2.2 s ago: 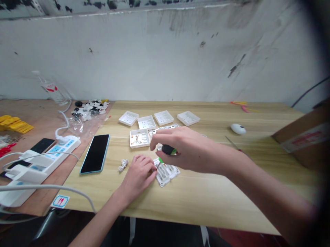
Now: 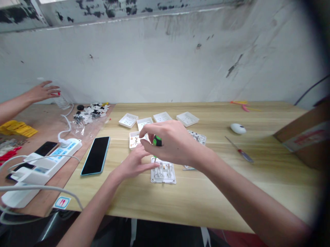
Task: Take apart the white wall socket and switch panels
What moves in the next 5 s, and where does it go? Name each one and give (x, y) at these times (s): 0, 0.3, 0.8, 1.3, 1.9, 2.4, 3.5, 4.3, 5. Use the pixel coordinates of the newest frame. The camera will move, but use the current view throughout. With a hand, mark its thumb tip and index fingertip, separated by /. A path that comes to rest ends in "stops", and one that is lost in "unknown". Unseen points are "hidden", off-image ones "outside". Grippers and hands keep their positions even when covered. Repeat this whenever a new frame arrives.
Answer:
green and black screwdriver: (156, 143) (157, 143) (160, 141) (158, 142) (154, 143) (161, 146) (180, 141) (188, 146) (188, 147)
left hand: (159, 163)/(160, 156) (159, 162)/(159, 156) (160, 162)/(161, 157) (160, 162)/(161, 159) (160, 159)/(159, 153) (156, 169)/(156, 165) (142, 146)/(142, 146) (91, 168)/(82, 165) (93, 167)/(82, 165)
right hand: (148, 140)/(143, 140) (148, 140)/(144, 141) (149, 139)/(146, 139) (147, 140)/(144, 139) (145, 142)/(139, 132) (155, 134)/(149, 132) (184, 124)/(180, 121) (194, 131)/(192, 129) (197, 132)/(194, 131)

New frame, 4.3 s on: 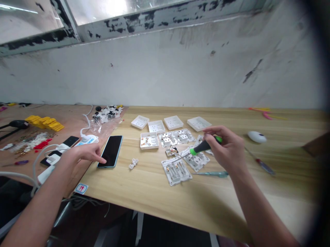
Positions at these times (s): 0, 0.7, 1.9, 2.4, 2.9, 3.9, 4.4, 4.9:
smartphone in light blue case: (110, 151) (110, 151) (110, 151) (110, 151) (111, 152) (119, 176) stops
left hand: (106, 162)/(98, 158) (107, 162)/(98, 158) (159, 165)/(154, 162) (152, 164)/(151, 164) (116, 167)/(110, 158) (122, 186)/(110, 168) (119, 167)/(120, 156) (119, 169)/(121, 157)
right hand: (205, 134)/(203, 132) (208, 136)/(205, 134) (216, 136)/(211, 134) (216, 136)/(211, 135) (212, 137)/(208, 135) (210, 138)/(206, 137) stops

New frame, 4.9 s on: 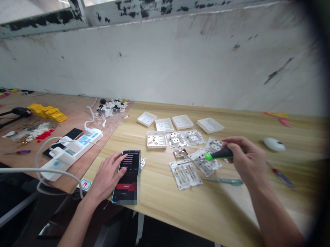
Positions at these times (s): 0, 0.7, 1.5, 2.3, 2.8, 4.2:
green and black screwdriver: (213, 156) (214, 156) (215, 155) (219, 152) (222, 151) (219, 152)
smartphone in light blue case: (127, 176) (128, 176) (129, 176) (121, 157) (119, 160) (118, 166)
left hand: (125, 167)/(127, 155) (133, 191)/(138, 169) (132, 185)/(126, 158) (138, 173)/(130, 156) (176, 186)/(177, 176) (123, 180)/(107, 162)
right hand: (229, 143)/(223, 141) (229, 143)/(223, 141) (230, 142)/(224, 141) (239, 142)/(233, 138) (245, 142)/(239, 138) (240, 143)/(234, 137)

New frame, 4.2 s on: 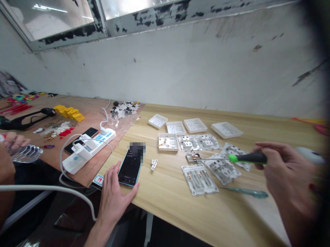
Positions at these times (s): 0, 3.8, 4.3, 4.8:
smartphone in light blue case: (131, 165) (135, 173) (135, 174) (136, 176)
left hand: (134, 180)/(120, 161) (126, 173)/(130, 160) (126, 173)/(130, 161) (143, 203)/(127, 170)

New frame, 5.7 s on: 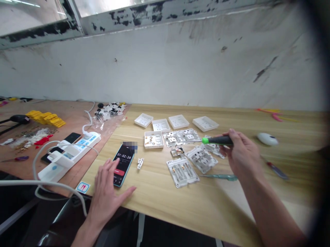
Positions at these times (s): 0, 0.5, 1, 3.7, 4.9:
green and black screwdriver: (210, 140) (231, 135) (223, 137) (264, 171) (261, 167)
smartphone in light blue case: (123, 163) (120, 165) (120, 165) (126, 158) (123, 143)
white socket base plate with copper contacts: (183, 172) (183, 172) (183, 173) (173, 173) (173, 173)
left hand: (132, 183)/(119, 160) (186, 192)/(180, 160) (182, 188)/(178, 166) (129, 165)/(115, 146) (173, 148)/(174, 146)
right hand: (229, 129)/(225, 136) (254, 121)/(250, 129) (241, 125)/(240, 131) (267, 183)/(262, 175) (181, 151)/(181, 152)

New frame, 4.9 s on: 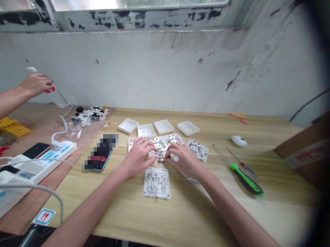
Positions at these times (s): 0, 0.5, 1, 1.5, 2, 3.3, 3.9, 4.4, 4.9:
green and black screwdriver: (239, 172) (239, 172) (239, 172) (239, 172) (239, 172) (235, 170) (239, 157) (217, 168) (203, 165)
small metal terminal piece: hidden (162, 158) (161, 156) (164, 152) (164, 154) (148, 175) hidden hidden hidden
left hand: (157, 155)/(159, 152) (161, 160)/(162, 155) (159, 157)/(160, 157) (144, 143)/(143, 145) (143, 146)/(143, 142) (155, 177)/(157, 177) (157, 185)/(158, 183) (154, 185)/(157, 177) (153, 182)/(154, 181)
right hand: (166, 158)/(166, 158) (167, 157)/(166, 158) (164, 155)/(160, 155) (167, 151)/(163, 150) (167, 153)/(164, 152) (232, 173)/(235, 169) (236, 162)/(235, 156) (220, 175)/(221, 163) (207, 165)/(213, 155)

